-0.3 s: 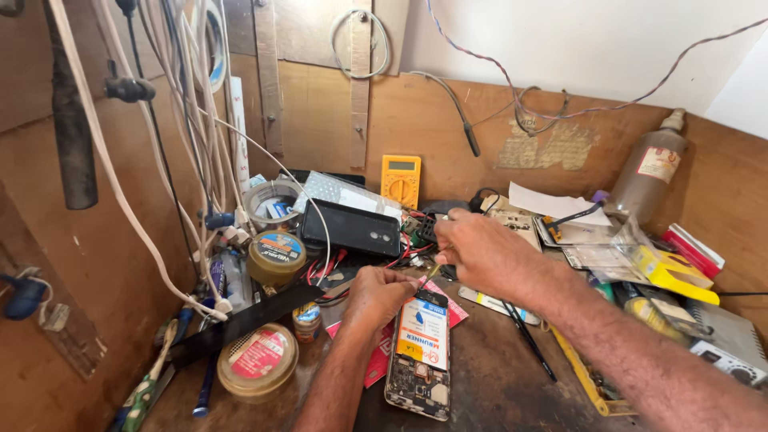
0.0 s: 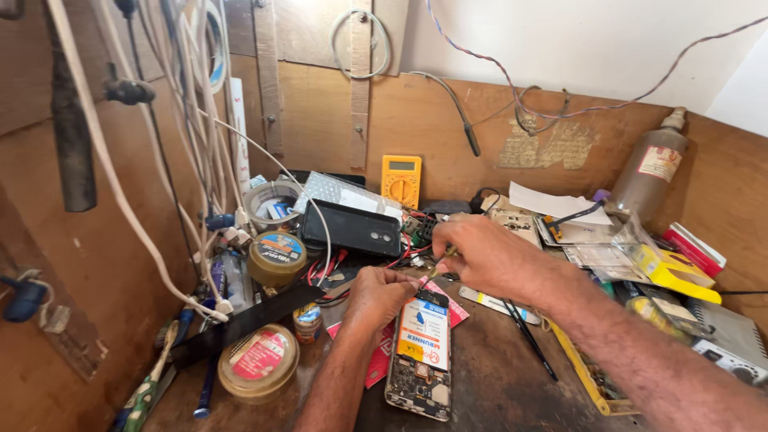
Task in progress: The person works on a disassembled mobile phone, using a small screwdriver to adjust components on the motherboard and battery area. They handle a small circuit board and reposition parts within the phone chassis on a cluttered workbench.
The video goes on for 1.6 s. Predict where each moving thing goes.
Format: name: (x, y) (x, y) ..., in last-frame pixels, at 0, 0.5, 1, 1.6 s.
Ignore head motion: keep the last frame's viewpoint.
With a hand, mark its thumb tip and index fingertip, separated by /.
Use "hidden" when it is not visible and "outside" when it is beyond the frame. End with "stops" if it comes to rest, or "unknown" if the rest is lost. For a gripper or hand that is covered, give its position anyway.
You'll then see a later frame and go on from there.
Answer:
small yellow screwdriver: (437, 268) (438, 269) (440, 275) (460, 255)
left hand: (418, 286)/(419, 289) (419, 287)/(419, 290) (419, 288)/(420, 289) (423, 304)/(418, 275)
right hand: (437, 271)/(445, 257) (441, 267)/(441, 258) (439, 269)/(458, 259) (451, 250)/(452, 252)

